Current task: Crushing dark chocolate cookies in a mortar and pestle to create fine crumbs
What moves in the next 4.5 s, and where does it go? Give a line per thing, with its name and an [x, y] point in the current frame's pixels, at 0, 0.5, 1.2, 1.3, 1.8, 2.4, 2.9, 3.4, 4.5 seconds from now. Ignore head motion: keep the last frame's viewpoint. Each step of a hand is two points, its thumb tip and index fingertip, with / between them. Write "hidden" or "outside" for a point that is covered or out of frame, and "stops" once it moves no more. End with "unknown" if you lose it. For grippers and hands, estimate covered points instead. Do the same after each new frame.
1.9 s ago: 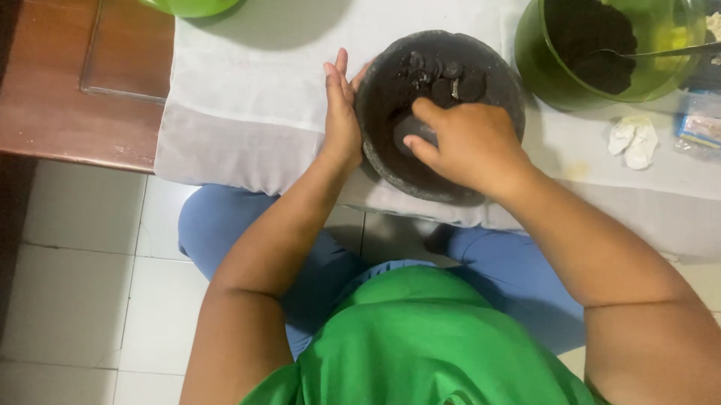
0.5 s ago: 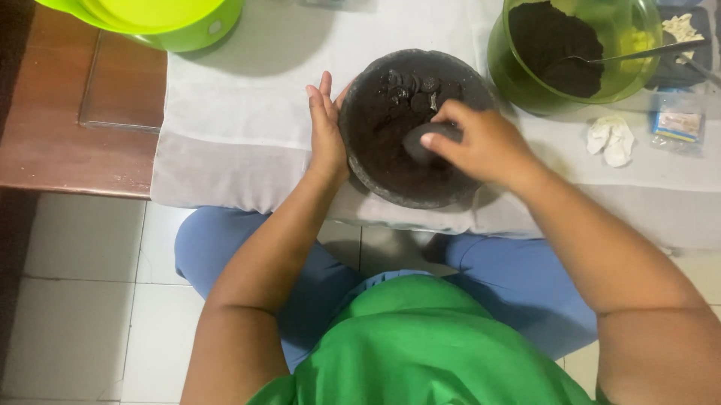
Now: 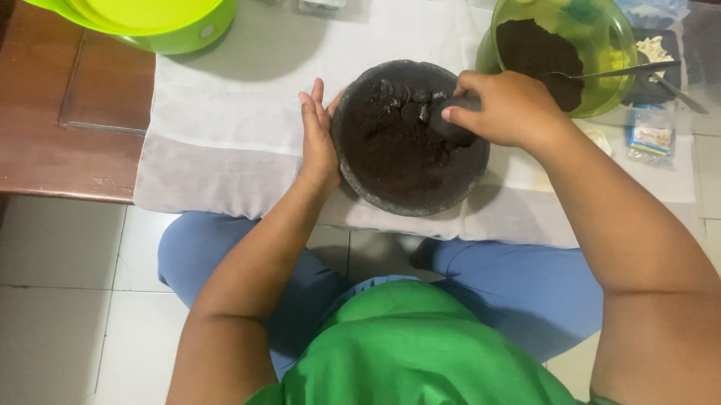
dark stone pestle: [455, 118] [444, 146] [434, 144] [452, 141] [423, 172] [410, 139] [423, 138] [419, 151] [406, 142]
right hand: [451, 115]/[464, 101] [443, 152]/[461, 135] [432, 140]/[452, 127] [457, 132]/[464, 129] [422, 174]/[432, 155] [410, 141]/[424, 118] [423, 134]/[434, 119] [415, 148]/[434, 127] [406, 142]/[415, 124]

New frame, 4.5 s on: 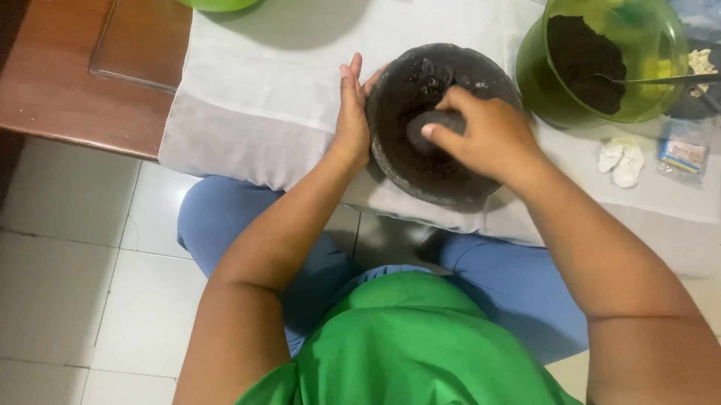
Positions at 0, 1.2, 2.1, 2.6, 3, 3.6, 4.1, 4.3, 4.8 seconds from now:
dark stone pestle: [434, 129] [458, 160] [436, 153] [426, 129] [438, 125] [411, 142] [456, 137] [460, 166] [439, 162]
right hand: [434, 130]/[445, 112] [457, 169]/[471, 143] [435, 158]/[456, 146] [424, 130]/[447, 114] [434, 123]/[449, 105] [404, 143]/[422, 120] [458, 132]/[467, 119] [458, 168]/[471, 146] [437, 169]/[453, 143]

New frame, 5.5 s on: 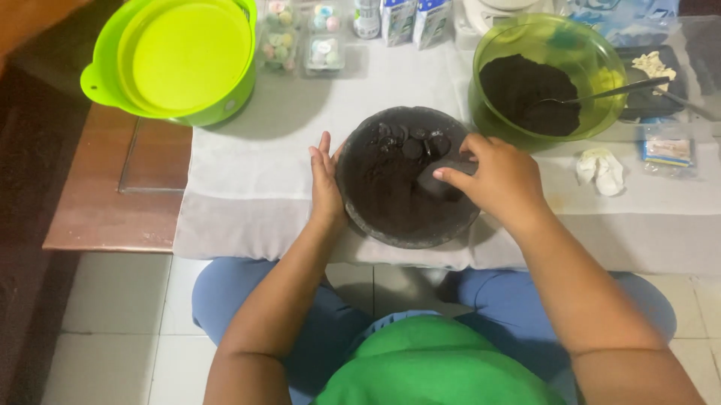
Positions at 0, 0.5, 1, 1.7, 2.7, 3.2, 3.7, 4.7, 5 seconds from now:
dark stone pestle: [446, 178] [465, 166] [466, 174] [473, 192] [459, 191] [457, 180] [451, 184] [397, 127] [399, 153]
dark stone mortar: [409, 177] [419, 177] [434, 179] [454, 175] [444, 171] [414, 169] stops
left hand: [307, 150]/[325, 133] [318, 153]/[328, 138] [326, 148]/[357, 138] [349, 84]/[399, 107] [351, 132]/[335, 116] [362, 140]/[345, 121] [362, 140]/[344, 122] [337, 129]/[339, 125] [323, 130]/[341, 127]
right hand: [443, 177]/[465, 157] [472, 160]/[511, 126] [480, 162]/[474, 156] [475, 208]/[482, 197] [442, 219]/[474, 179] [469, 201]/[475, 172] [460, 204]/[475, 178] [395, 130]/[395, 111] [401, 153]/[400, 133]

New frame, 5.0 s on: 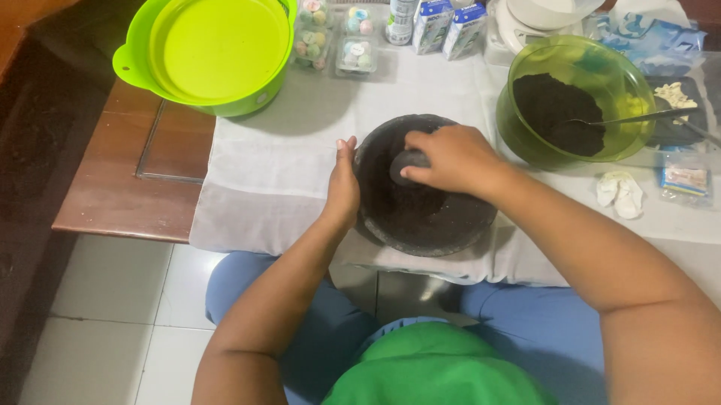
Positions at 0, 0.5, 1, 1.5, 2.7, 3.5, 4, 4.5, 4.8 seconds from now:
dark stone pestle: [409, 168] [391, 175] [396, 199] [408, 169] [390, 215] [396, 206] [461, 183] [414, 200] [420, 180]
left hand: [336, 138]/[353, 135] [334, 135]/[366, 133] [329, 135]/[361, 129] [327, 138]/[361, 131] [324, 140]/[362, 132] stops
right hand: [412, 168]/[412, 148] [395, 183]/[390, 162] [399, 213]/[403, 188] [413, 168]/[421, 158] [396, 230]/[401, 206] [396, 211]/[404, 188] [461, 187]/[463, 166] [415, 212]/[422, 192] [421, 187]/[426, 163]

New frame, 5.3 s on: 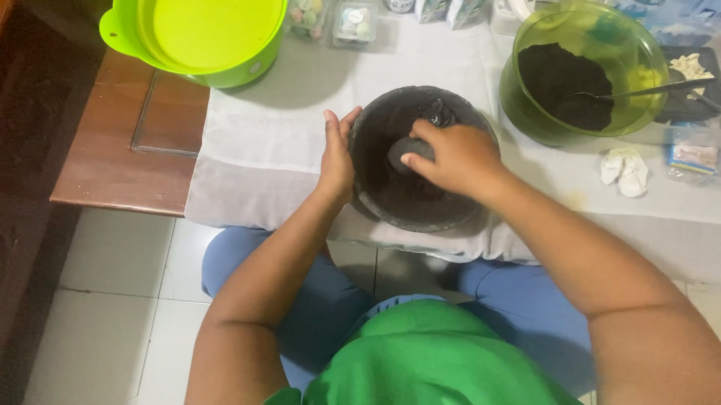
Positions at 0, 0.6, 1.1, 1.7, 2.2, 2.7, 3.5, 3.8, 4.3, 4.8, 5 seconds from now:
dark stone pestle: [409, 155] [402, 129] [411, 143] [405, 169] [401, 137] [396, 145] [386, 149] [377, 170] [417, 175] [404, 147] [391, 166]
right hand: [413, 157]/[418, 141] [402, 131]/[408, 114] [414, 152]/[414, 126] [409, 185]/[417, 159] [400, 134]/[412, 126] [396, 142]/[406, 129] [383, 143]/[395, 133] [374, 165]/[379, 147] [421, 183]/[422, 158] [405, 148]/[412, 133] [394, 172]/[394, 151]

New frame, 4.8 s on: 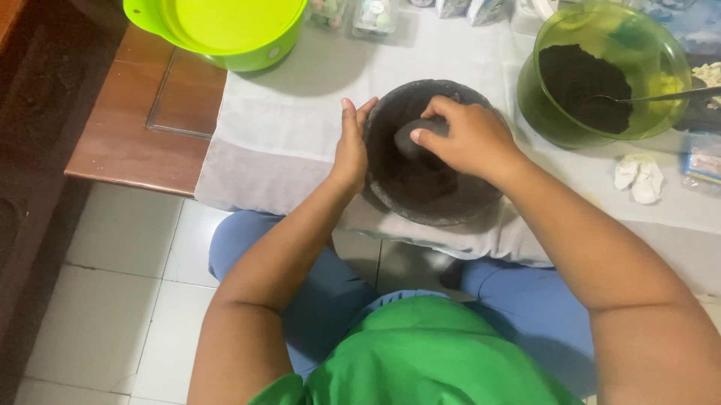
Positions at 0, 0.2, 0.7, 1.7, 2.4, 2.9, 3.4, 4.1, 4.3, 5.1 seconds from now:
dark stone pestle: [419, 136] [405, 155] [397, 163] [440, 152] [497, 137] [456, 173] [427, 186] [449, 171] [430, 184] [438, 189]
right hand: [420, 137]/[428, 122] [408, 161]/[409, 140] [395, 159]/[403, 144] [440, 158]/[445, 136] [497, 137]/[510, 121] [457, 180]/[458, 158] [425, 193]/[429, 167] [447, 166]/[456, 165] [431, 187]/[447, 170] [434, 187]/[440, 168]

